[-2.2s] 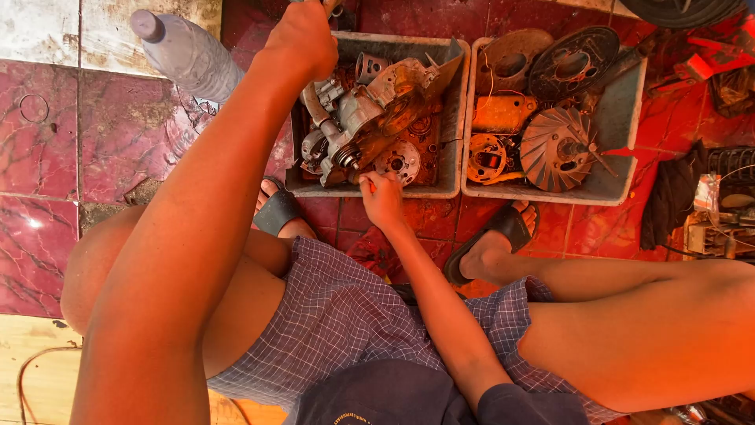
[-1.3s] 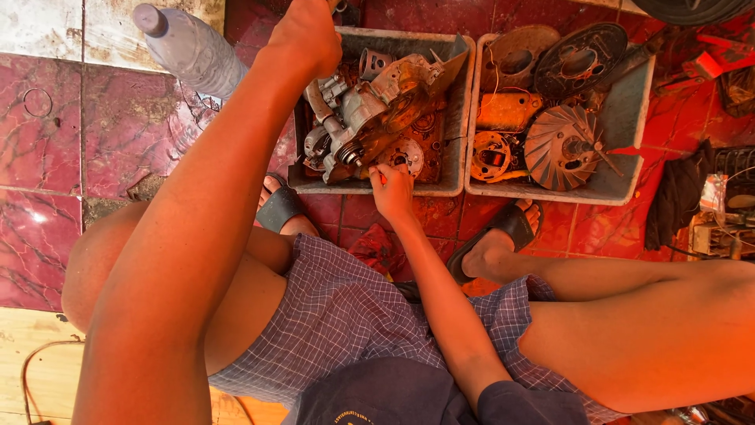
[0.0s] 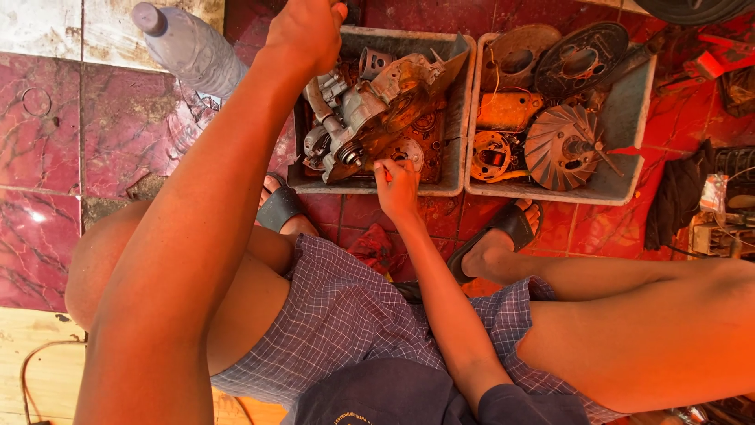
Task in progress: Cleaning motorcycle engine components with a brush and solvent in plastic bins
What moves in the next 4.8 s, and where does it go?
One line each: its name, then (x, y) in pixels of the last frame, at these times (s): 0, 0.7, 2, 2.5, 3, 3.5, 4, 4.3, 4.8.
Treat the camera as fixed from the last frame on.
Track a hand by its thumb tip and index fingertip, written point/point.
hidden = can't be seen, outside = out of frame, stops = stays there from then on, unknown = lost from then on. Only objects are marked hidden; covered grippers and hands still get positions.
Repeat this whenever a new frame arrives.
yellow-handled paintbrush: (372, 165) (348, 164) (342, 166) (345, 163) (348, 165) (363, 159) (372, 153) (346, 174) (388, 145)
left hand: (343, 11)/(327, 15) (338, 25)/(351, 16) (336, 29)/(361, 15) (349, 17)/(346, 13) (350, 17)/(332, 16) (352, 19)/(333, 16) (352, 20)/(336, 17) (348, 22)/(340, 19) (349, 23)/(343, 19)
right hand: (376, 164)/(374, 168) (357, 163)/(349, 160) (348, 176)/(345, 168) (349, 174)/(349, 166) (354, 175)/(357, 168) (364, 168)/(366, 166) (372, 161)/(376, 154) (349, 176)/(352, 169) (392, 150)/(392, 147)

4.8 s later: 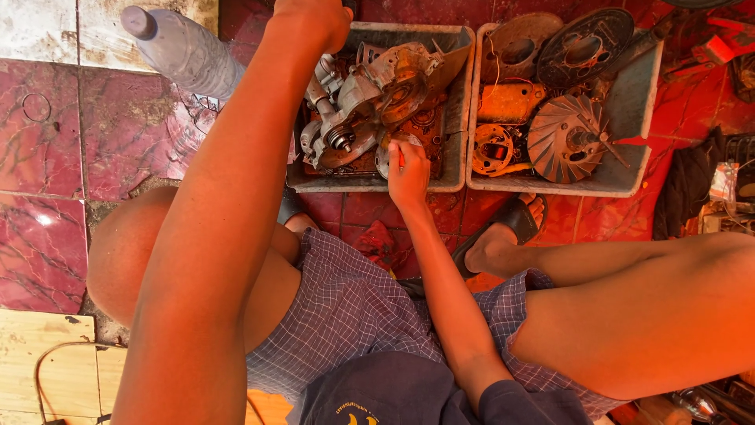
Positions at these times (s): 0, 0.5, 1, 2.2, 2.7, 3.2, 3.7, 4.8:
yellow-handled paintbrush: (387, 141) (346, 163) (361, 159) (373, 156) (369, 159) (359, 164) (358, 166) (347, 163)
right hand: (391, 146)/(391, 143) (357, 163)/(348, 160) (370, 159)/(365, 155) (387, 154)/(378, 156) (386, 155)/(373, 154) (371, 160)/(363, 160) (372, 159)/(361, 159) (352, 167)/(350, 164)

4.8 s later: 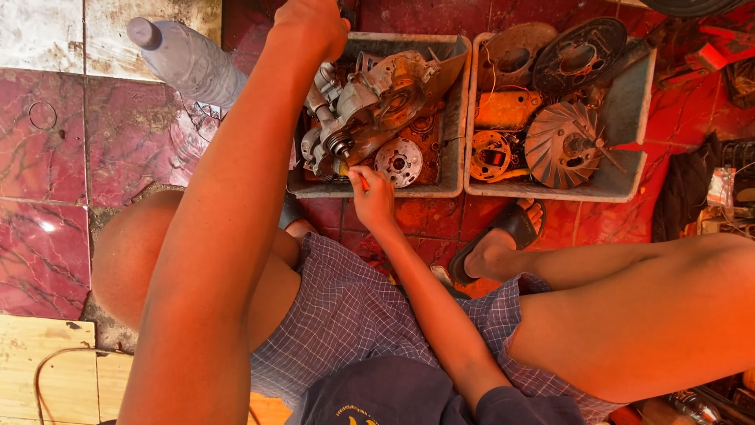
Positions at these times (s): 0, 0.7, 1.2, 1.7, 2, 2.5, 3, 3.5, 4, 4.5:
yellow-handled paintbrush: (346, 169) (378, 154) (368, 159) (374, 156) (369, 159) (365, 163) (380, 145) (382, 147) (381, 152) (379, 157)
left hand: (342, 30)/(332, 19) (350, 25)/outside (347, 22)/outside (351, 24)/outside (349, 25)/outside (350, 24)/outside (349, 26)/outside (352, 28)/outside stops
right hand: (350, 172)/(349, 169) (380, 161)/(379, 157) (374, 164)/(373, 158) (382, 157)/(378, 155) (379, 160)/(374, 160) (373, 168)/(371, 163) (377, 165)/(379, 161) (379, 165)/(380, 160) (379, 167)/(380, 163) (384, 168)/(384, 164)

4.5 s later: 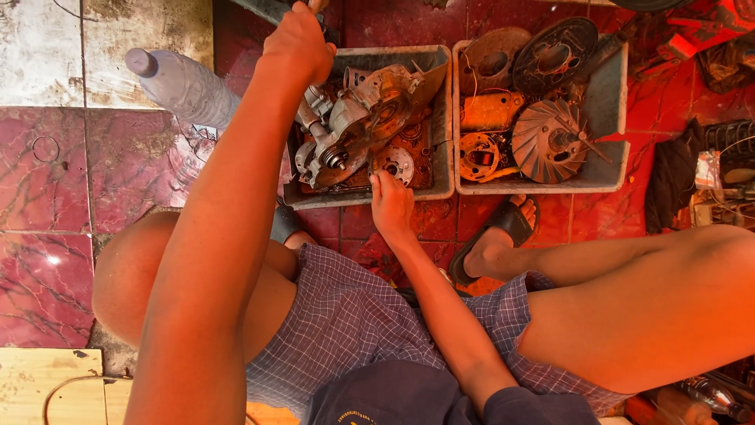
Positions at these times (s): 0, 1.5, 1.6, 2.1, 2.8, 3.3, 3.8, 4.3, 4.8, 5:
yellow-handled paintbrush: (370, 166) (370, 152) (372, 156) (373, 162) (372, 163) (371, 153) (367, 149) (339, 186) (368, 153) (371, 165)
right hand: (376, 176)/(376, 172) (374, 174)/(373, 163) (373, 176)/(373, 173) (374, 179)/(373, 168) (373, 179)/(373, 167) (371, 173)/(370, 161) (371, 171)/(370, 158) (348, 188)/(341, 184) (373, 168)/(372, 159) (372, 177)/(373, 170)

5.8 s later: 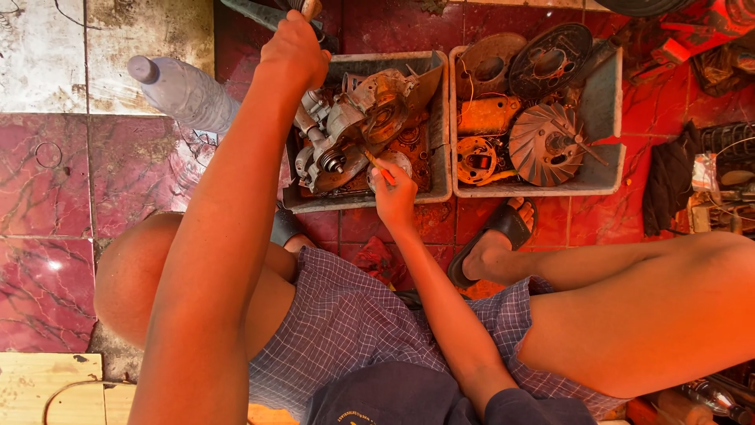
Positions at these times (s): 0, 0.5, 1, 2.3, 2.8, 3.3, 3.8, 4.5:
yellow-handled paintbrush: (373, 159) (367, 154) (367, 154) (367, 152) (374, 164) (369, 157) (360, 147) (370, 158)
right hand: (377, 171)/(377, 161) (377, 166)/(375, 162) (376, 164)/(370, 166) (375, 162)/(373, 176) (381, 167)/(381, 182) (376, 166)/(377, 179) (368, 157)/(362, 166) (374, 166)/(370, 180)

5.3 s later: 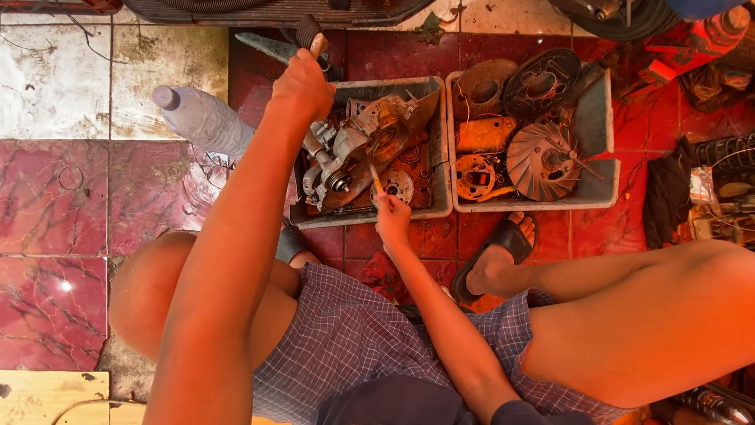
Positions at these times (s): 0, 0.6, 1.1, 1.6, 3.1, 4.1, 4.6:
yellow-handled paintbrush: (376, 182) (377, 181) (368, 173) (372, 178) (369, 168) stops
right hand: (382, 191)/(371, 198) (381, 194)/(374, 203) (375, 187)/(368, 196) (379, 191)/(374, 206) (378, 182)/(369, 189) (381, 178)/(374, 187) (381, 176)/(373, 175)

